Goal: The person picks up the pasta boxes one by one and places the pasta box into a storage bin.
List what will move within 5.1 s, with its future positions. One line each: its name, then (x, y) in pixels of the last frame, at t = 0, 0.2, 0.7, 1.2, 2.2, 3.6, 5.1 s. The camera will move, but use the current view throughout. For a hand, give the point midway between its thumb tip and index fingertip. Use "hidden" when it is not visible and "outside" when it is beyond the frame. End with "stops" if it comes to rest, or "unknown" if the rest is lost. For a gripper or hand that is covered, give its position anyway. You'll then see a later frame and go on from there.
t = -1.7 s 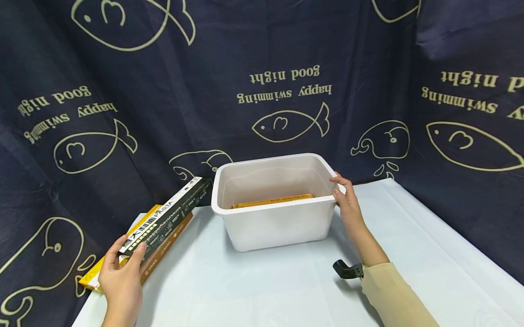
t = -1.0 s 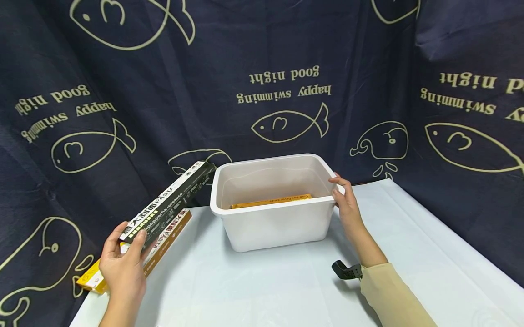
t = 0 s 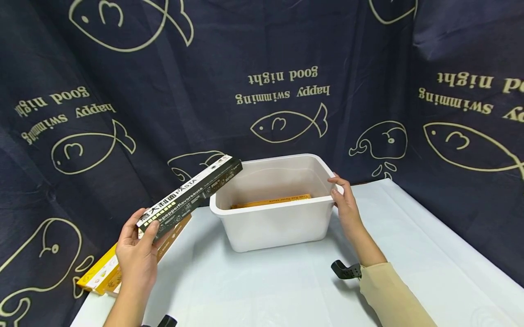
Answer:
black and white pasta box: (192, 193) (197, 193) (203, 191) (213, 187) (231, 182) (251, 187) (271, 197)
left hand: (150, 216) (154, 213) (157, 204) (166, 196) (186, 179) (218, 173) (225, 175)

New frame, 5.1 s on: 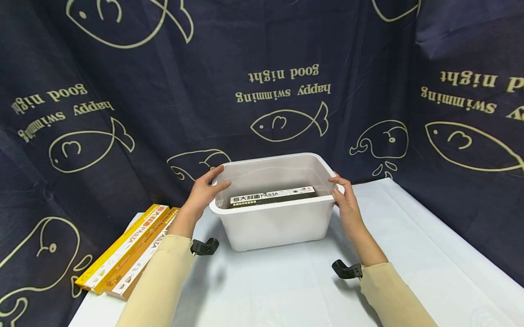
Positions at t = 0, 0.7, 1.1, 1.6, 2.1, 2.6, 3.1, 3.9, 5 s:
left hand: (225, 174) (223, 176) (219, 180) (215, 188) (209, 200) (202, 218) (180, 231) (142, 247) (122, 260)

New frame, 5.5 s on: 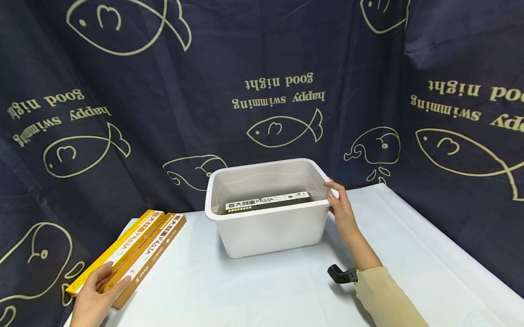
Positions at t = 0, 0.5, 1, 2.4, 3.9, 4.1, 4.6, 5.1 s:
brown and white pasta box: (144, 257) (144, 257) (144, 255) (141, 248) (139, 247) (139, 246) stops
left hand: (119, 271) (122, 280) (122, 277) (107, 267) (103, 268) (103, 267) (103, 266) (101, 263)

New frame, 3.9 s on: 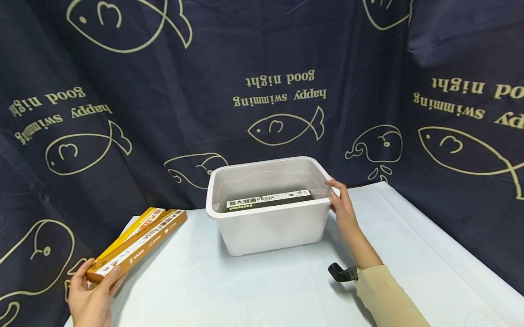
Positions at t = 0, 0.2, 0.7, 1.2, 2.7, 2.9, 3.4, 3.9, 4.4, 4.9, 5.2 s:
brown and white pasta box: (140, 245) (140, 244) (139, 244) (138, 241) (128, 216) (132, 211) (144, 202) (164, 198) (179, 195) (192, 193) (199, 191)
left hand: (105, 265) (105, 264) (104, 263) (103, 260) (82, 245) (87, 241) (97, 231) (116, 223) (133, 217) (147, 210) (154, 205)

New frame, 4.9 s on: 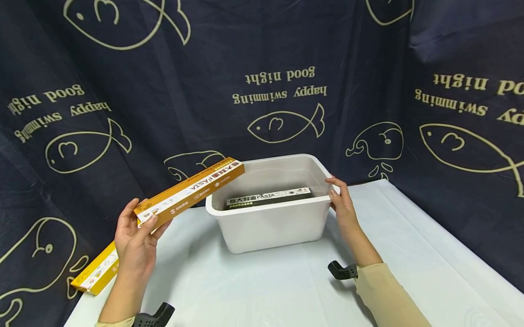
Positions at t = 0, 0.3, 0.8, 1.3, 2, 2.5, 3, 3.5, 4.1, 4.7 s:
brown and white pasta box: (192, 191) (198, 189) (209, 185) (218, 182) (232, 185) (237, 188) (245, 187) (254, 187) (258, 184) (267, 195)
left hand: (147, 209) (153, 203) (164, 193) (174, 184) (192, 177) (202, 176) (209, 177) (218, 177) stops

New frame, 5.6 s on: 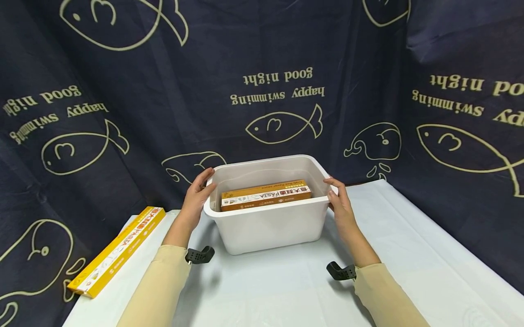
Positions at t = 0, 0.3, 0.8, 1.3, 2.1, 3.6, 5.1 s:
left hand: (212, 177) (209, 181) (205, 188) (190, 199) (158, 215) (118, 235) (93, 260)

